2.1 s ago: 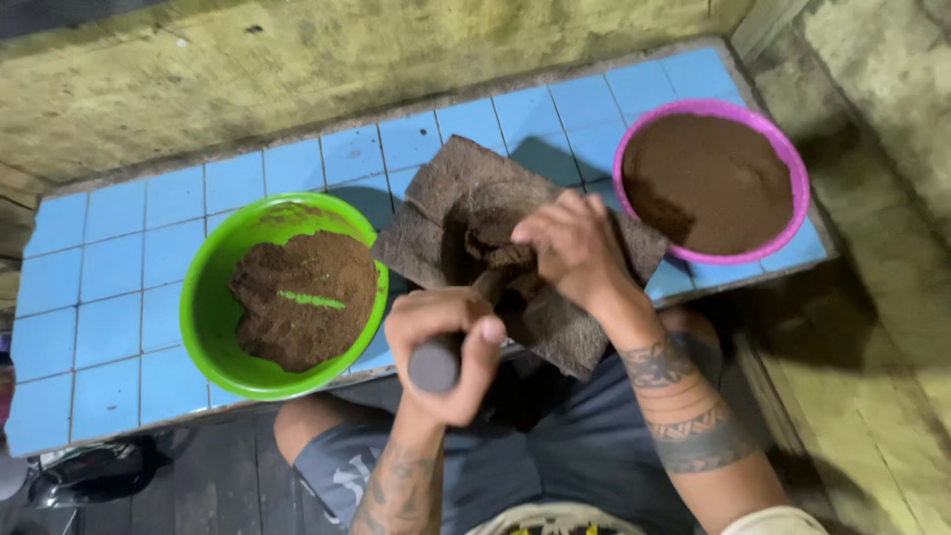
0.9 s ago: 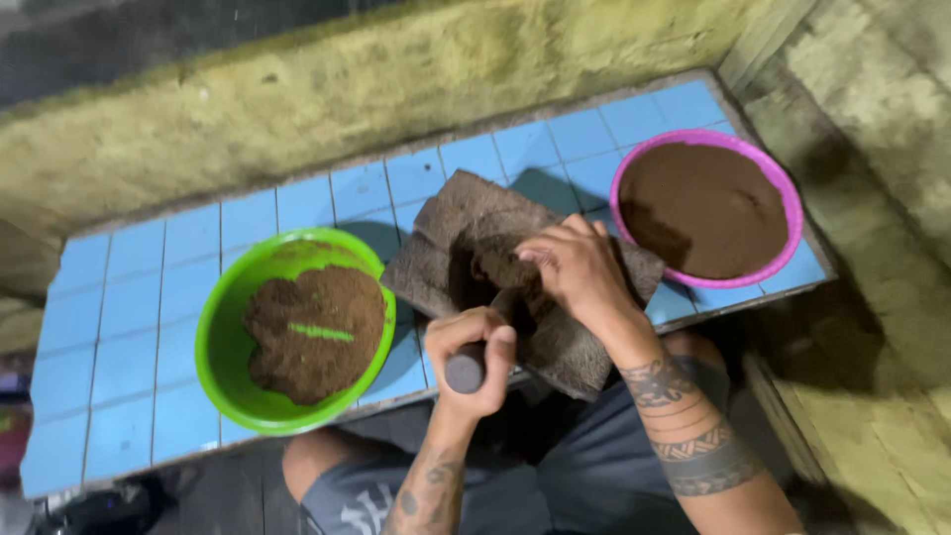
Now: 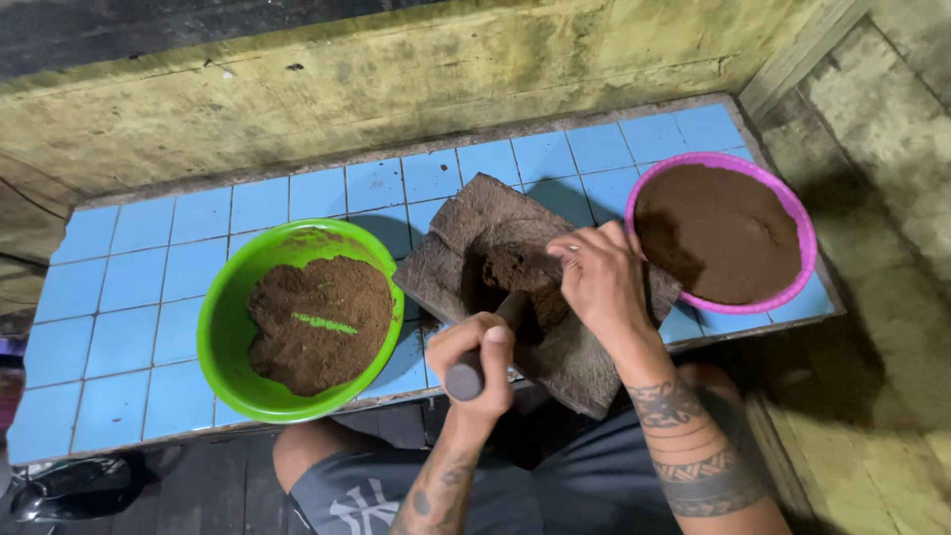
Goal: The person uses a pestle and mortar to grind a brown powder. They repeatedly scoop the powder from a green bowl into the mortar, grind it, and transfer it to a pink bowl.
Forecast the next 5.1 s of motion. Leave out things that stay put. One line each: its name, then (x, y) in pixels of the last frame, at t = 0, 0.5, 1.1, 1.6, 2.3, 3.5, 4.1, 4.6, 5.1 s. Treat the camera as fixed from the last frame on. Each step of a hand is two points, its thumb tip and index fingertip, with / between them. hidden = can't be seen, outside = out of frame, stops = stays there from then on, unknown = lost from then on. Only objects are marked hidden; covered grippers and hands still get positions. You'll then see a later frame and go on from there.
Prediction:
dark wooden pestle: (468, 373) (486, 380) (464, 365) (456, 362) (450, 360) (449, 367) (448, 367) (448, 366) (441, 377)
metal spoon: (562, 250) (544, 268) (559, 253) (555, 247) (552, 259) (546, 237) (540, 243) (548, 244) (541, 254)
left hand: (500, 322)/(496, 370) (530, 336)/(515, 377) (521, 320)/(510, 368) (493, 315)/(490, 358) (487, 318)/(485, 358) (485, 321)/(485, 362) (485, 322)/(486, 361) (484, 322)/(484, 362) (480, 332)/(483, 369)
right hand: (555, 249)/(555, 254) (540, 259)/(542, 261) (573, 239)/(565, 247) (566, 241)/(556, 245) (557, 239)/(556, 236) (560, 226)/(549, 218) (546, 234)/(540, 232) (569, 244)/(548, 244) (549, 261)/(546, 258)

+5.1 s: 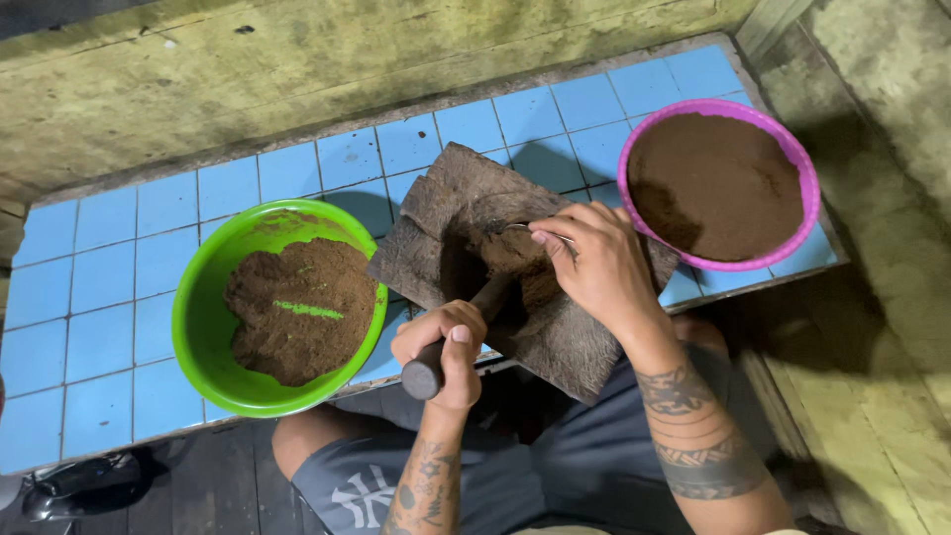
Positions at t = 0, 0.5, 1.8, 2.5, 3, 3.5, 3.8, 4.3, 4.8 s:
dark wooden pestle: (426, 370) (456, 366) (488, 360) (469, 435) (440, 407) (467, 370) (454, 416) (450, 405) (491, 431)
metal spoon: (529, 227) (549, 212) (546, 226) (549, 235) (548, 230) (554, 220) (546, 246) stops
left hand: (465, 320)/(472, 357) (506, 312)/(493, 367) (541, 322)/(506, 360) (535, 366)/(501, 419) (506, 357)/(483, 399) (520, 321)/(502, 362) (522, 357)/(499, 411) (517, 353)/(495, 404) (571, 406)/(517, 426)
right hand: (538, 234)/(535, 231) (562, 201)/(552, 202) (551, 231)/(545, 232) (552, 226)/(550, 230) (555, 220)/(550, 228) (559, 220)/(553, 224) (546, 232)/(548, 235) (545, 228)/(541, 234) (556, 240)/(543, 241)

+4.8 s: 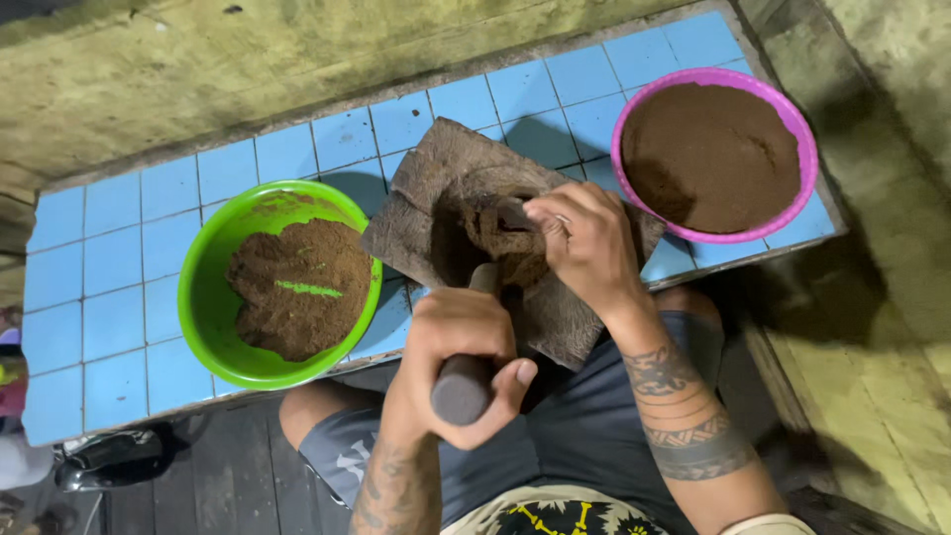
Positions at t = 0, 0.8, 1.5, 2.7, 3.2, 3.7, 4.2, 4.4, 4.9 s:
dark wooden pestle: (462, 388) (435, 351) (447, 356) (436, 366) (418, 359) (455, 362) (464, 332) (459, 346) (456, 371)
metal spoon: (530, 217) (560, 201) (523, 225) (534, 238) (526, 229) (531, 200) (547, 201) (519, 214) (514, 189)
left hand: (537, 362)/(490, 384) (485, 302)/(472, 349) (492, 304)/(479, 353) (493, 310)/(476, 361) (472, 300)/(457, 353) (509, 315)/(483, 357) (513, 286)/(491, 327) (508, 299)/(488, 347) (520, 313)/(494, 367)
right hand: (541, 211)/(528, 213) (564, 187)/(561, 194) (527, 224)/(526, 228) (542, 224)/(540, 234) (543, 232)/(534, 230) (541, 195)/(532, 201) (548, 183)/(548, 192) (513, 217)/(521, 227) (500, 197)/(515, 204)

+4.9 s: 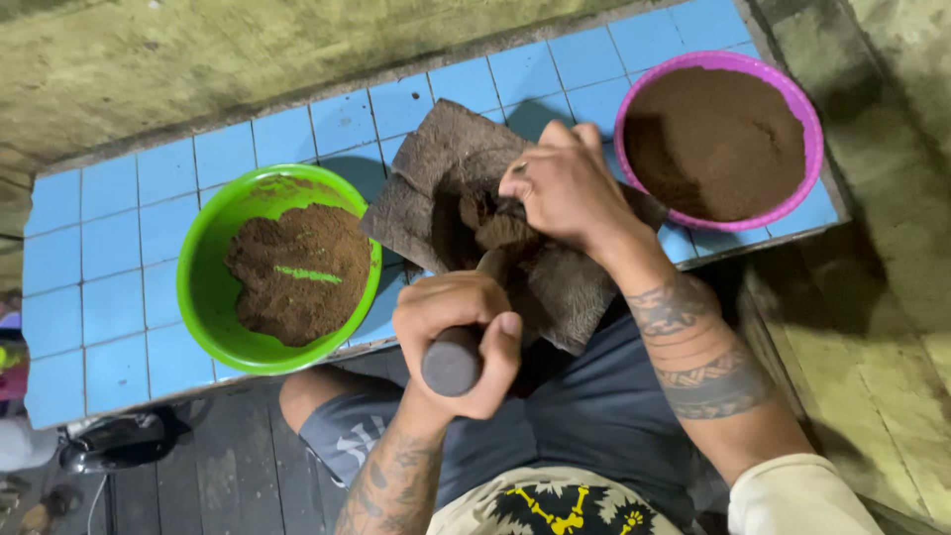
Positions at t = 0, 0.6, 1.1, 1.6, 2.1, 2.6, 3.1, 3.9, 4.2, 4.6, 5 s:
dark wooden pestle: (453, 361) (451, 334) (427, 294) (442, 309) (454, 294) (447, 291) (427, 276) (393, 281) (398, 297) (429, 283) (454, 310)
metal spoon: (513, 181) (509, 167) (518, 148) (504, 165) (508, 160) (513, 184) (523, 173) (516, 196) (510, 185) (502, 171) (512, 164)
left hand: (517, 303)/(491, 357) (498, 294)/(478, 324) (472, 255)/(451, 294) (483, 269)/(458, 307) (495, 256)/(469, 296) (491, 254)/(457, 289) (473, 240)/(452, 277) (446, 237)/(448, 287) (452, 252)/(448, 297) (474, 248)/(465, 285) (496, 270)/(466, 311)
right hand: (499, 189)/(514, 196) (502, 145)/(498, 155) (497, 133)/(502, 130) (491, 143)/(498, 155) (495, 136)/(507, 154) (519, 154)/(517, 176) (529, 153)/(524, 159) (509, 184)/(521, 198) (521, 196)/(530, 211) (486, 141)/(492, 165) (504, 142)/(511, 154)

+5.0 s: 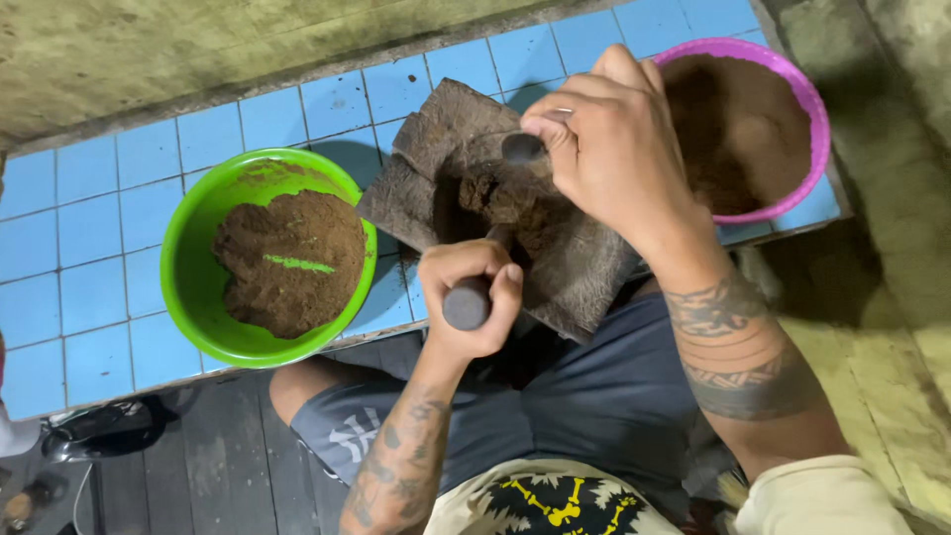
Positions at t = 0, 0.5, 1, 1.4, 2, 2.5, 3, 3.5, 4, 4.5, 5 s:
dark wooden pestle: (468, 302) (488, 311) (475, 287) (446, 293) (477, 279) (446, 313) (445, 317) (442, 320) stops
metal spoon: (532, 141) (500, 154) (552, 154) (499, 159) (529, 164) (554, 168) (530, 184) (514, 200) (556, 167) (564, 182) (573, 186)
left hand: (516, 260)/(480, 302) (538, 275)/(509, 309) (530, 252)/(506, 287) (497, 252)/(466, 294) (528, 240)/(510, 289) (499, 265)/(479, 307) (496, 271)/(482, 311) (496, 273)/(482, 313) stops
right hand: (526, 117)/(531, 130) (489, 129)/(486, 136) (548, 128)/(543, 136) (499, 135)/(496, 148) (534, 154)/(535, 166) (562, 163)/(551, 165) (542, 180)/(533, 178) (530, 194)/(508, 193) (573, 161)/(566, 156) (582, 158)/(570, 133) (586, 149)/(578, 140)

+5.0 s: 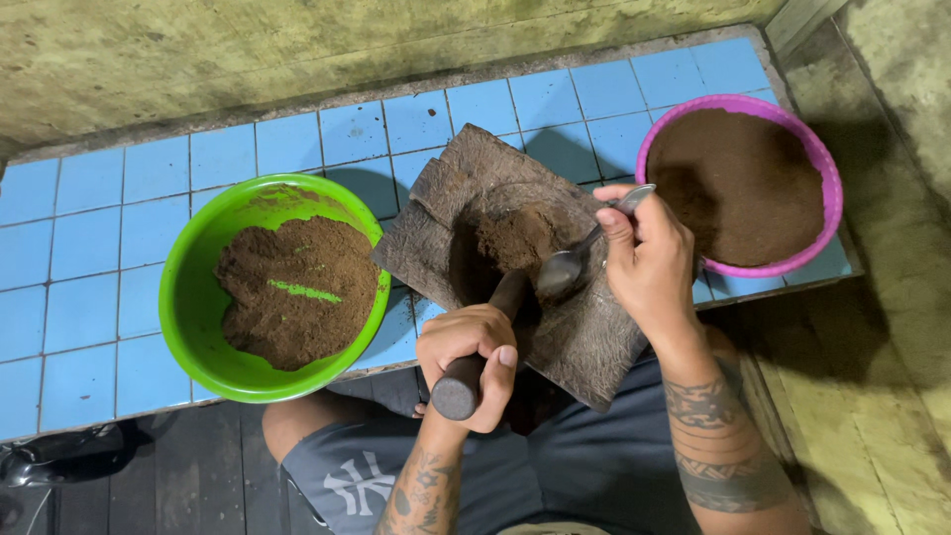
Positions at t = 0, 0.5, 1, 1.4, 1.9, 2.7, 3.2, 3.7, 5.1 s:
dark wooden pestle: (458, 388) (457, 388) (456, 388) (455, 390) (457, 389) (457, 387) (457, 388) (455, 389) (488, 364)
metal spoon: (591, 239) (576, 241) (571, 221) (550, 234) (536, 244) (551, 227) (541, 239) (573, 206) (570, 207)
left hand: (516, 339)/(500, 379) (513, 340)/(500, 378) (514, 339)/(499, 379) (514, 340)/(502, 378) (514, 341)/(499, 378) (514, 340)/(502, 378) (515, 341)/(500, 378) (512, 340)/(497, 378) (545, 320)/(518, 364)
right hand: (606, 204)/(598, 194) (574, 222)/(570, 233) (578, 221)/(566, 221) (557, 232)/(542, 224) (554, 246)/(530, 243) (564, 226)/(554, 217) (560, 240)/(539, 235) (593, 214)/(572, 204) (576, 209)/(566, 212)

